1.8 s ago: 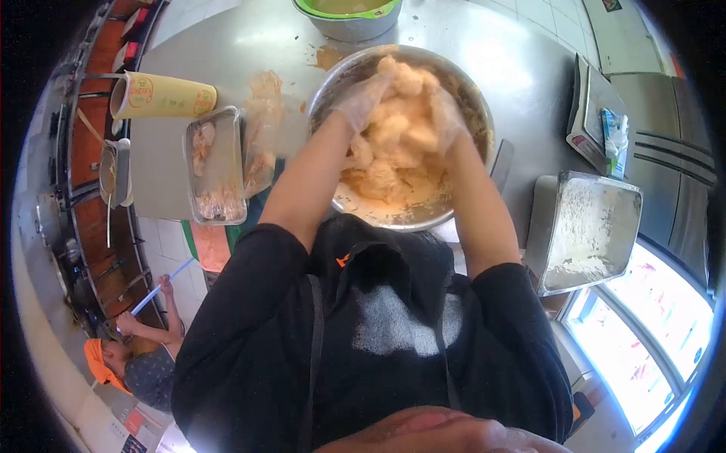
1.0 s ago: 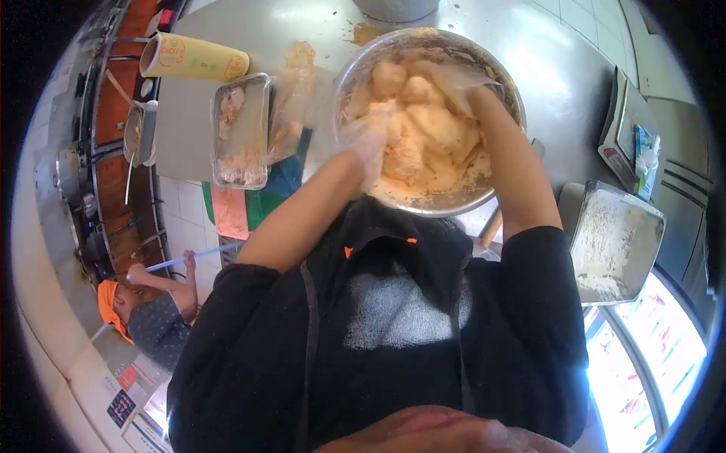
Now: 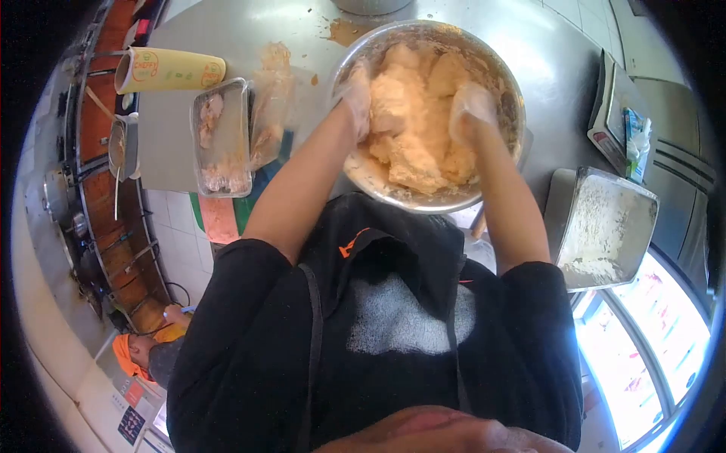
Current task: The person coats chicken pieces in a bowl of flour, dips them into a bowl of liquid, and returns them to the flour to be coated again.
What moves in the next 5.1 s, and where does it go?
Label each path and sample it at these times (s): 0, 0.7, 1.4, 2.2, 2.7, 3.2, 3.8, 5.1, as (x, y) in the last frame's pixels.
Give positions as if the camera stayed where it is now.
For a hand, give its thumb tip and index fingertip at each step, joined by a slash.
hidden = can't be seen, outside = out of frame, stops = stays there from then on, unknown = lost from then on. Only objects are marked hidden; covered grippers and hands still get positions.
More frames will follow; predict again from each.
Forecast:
batter-coated chicken pieces: (417, 119) (419, 123) (426, 133) (417, 130) (414, 131) (407, 141) (416, 128) (382, 114)
left hand: (401, 73)/(395, 63) (404, 84)/(384, 72) (409, 83)/(398, 77) (417, 163)/(413, 130) (385, 121)/(374, 112) (391, 129)/(392, 99) (392, 113)/(392, 101) (436, 195)/(429, 184)
right hand: (456, 96)/(456, 92) (464, 123)/(462, 120) (467, 101)/(452, 102) (430, 125)/(428, 127) (456, 130)/(458, 135) (429, 116)/(423, 121) (463, 144)/(458, 142) (481, 94)/(450, 67)

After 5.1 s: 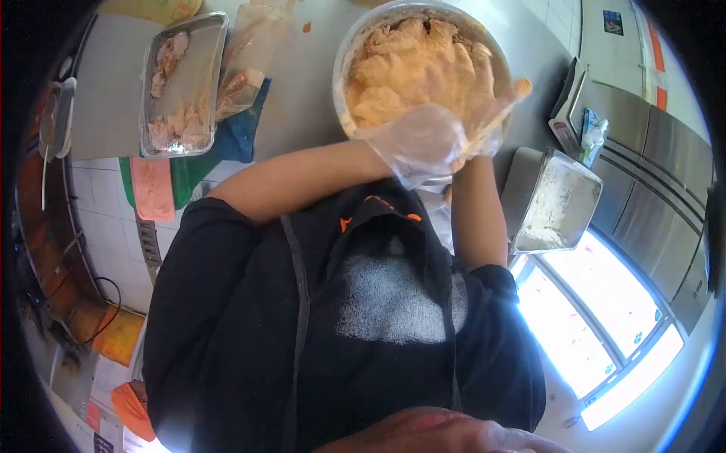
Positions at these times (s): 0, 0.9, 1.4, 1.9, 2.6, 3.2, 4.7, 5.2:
batter-coated chicken pieces: (408, 70) (418, 79) (413, 72) (423, 73) (414, 96) (419, 94) (429, 82) (417, 95)
lump of thick orange batter: hidden hidden (446, 127) (581, 129) hidden hidden hidden hidden
left hand: (458, 155)/(447, 145) (419, 44)/(407, 52) (419, 52)/(406, 58) (426, 57)/(415, 54) (412, 66)/(412, 77) (440, 82)/(414, 82) (422, 72)/(424, 65) (417, 58)/(411, 54)
right hand: (525, 80)/(479, 47) (452, 113)/(450, 94) (459, 130)/(455, 121) (608, 156)/(600, 124) (450, 136)/(451, 133) (453, 100)/(438, 102) (441, 83)/(446, 68) (447, 52)/(432, 58)

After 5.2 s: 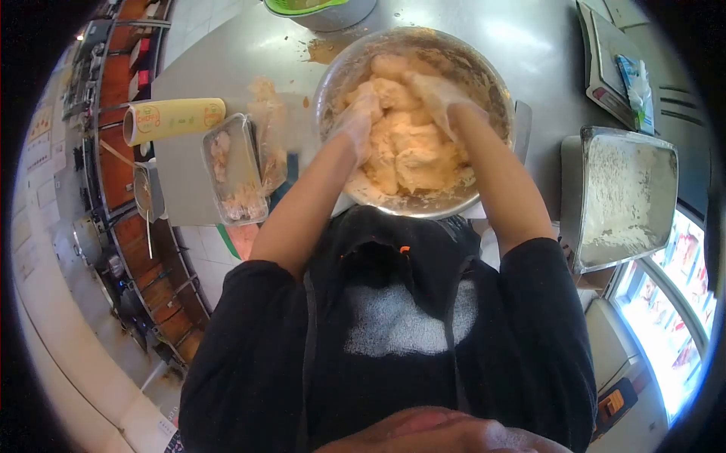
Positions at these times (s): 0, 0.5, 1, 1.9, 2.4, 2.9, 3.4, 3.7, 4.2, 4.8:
batter-coated chicken pieces: (406, 130) (387, 121) (397, 120) (404, 127) (405, 131) (408, 130) (415, 134) (412, 132) (404, 130) (405, 125)
left hand: (383, 98)/(384, 93) (386, 98)/(390, 100) (371, 68)/(369, 71) (358, 63)/(361, 70) (347, 78)/(371, 93) (376, 103)/(373, 109) (355, 116)/(363, 116) (364, 120)/(362, 111) (364, 108)/(364, 108) (390, 155)/(392, 135)
right hand: (408, 76)/(413, 84) (390, 113)/(379, 97) (394, 40)/(388, 47) (379, 56)/(388, 46) (438, 69)/(431, 79) (419, 97)/(420, 103) (463, 89)/(462, 77) (456, 101)/(455, 92) (448, 93)/(454, 82) (418, 127)/(417, 117)

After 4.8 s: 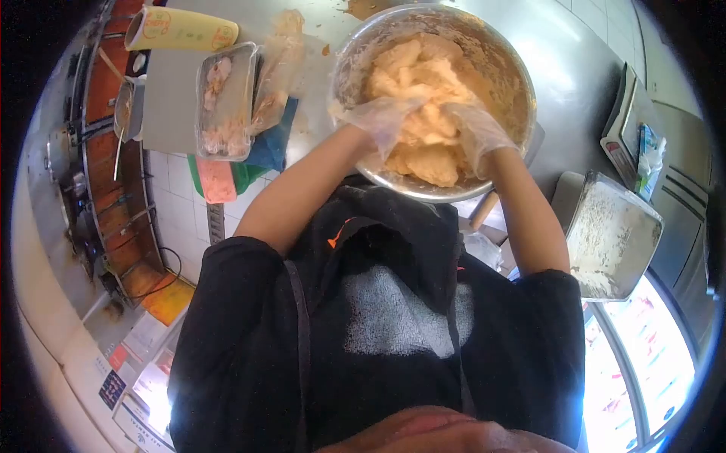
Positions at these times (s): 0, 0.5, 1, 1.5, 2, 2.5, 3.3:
left hand: (402, 128)/(409, 110) (398, 134)/(405, 114) (412, 124)/(408, 118) (428, 104)/(421, 107) (434, 95)/(425, 102) (440, 115)/(430, 120) (446, 61)/(430, 78)
right hand: (438, 111)/(438, 101) (445, 110)/(450, 97) (449, 110)/(456, 91) (454, 127)/(468, 112) (463, 140)/(462, 125) (461, 144)/(461, 129) (477, 84)/(471, 94)

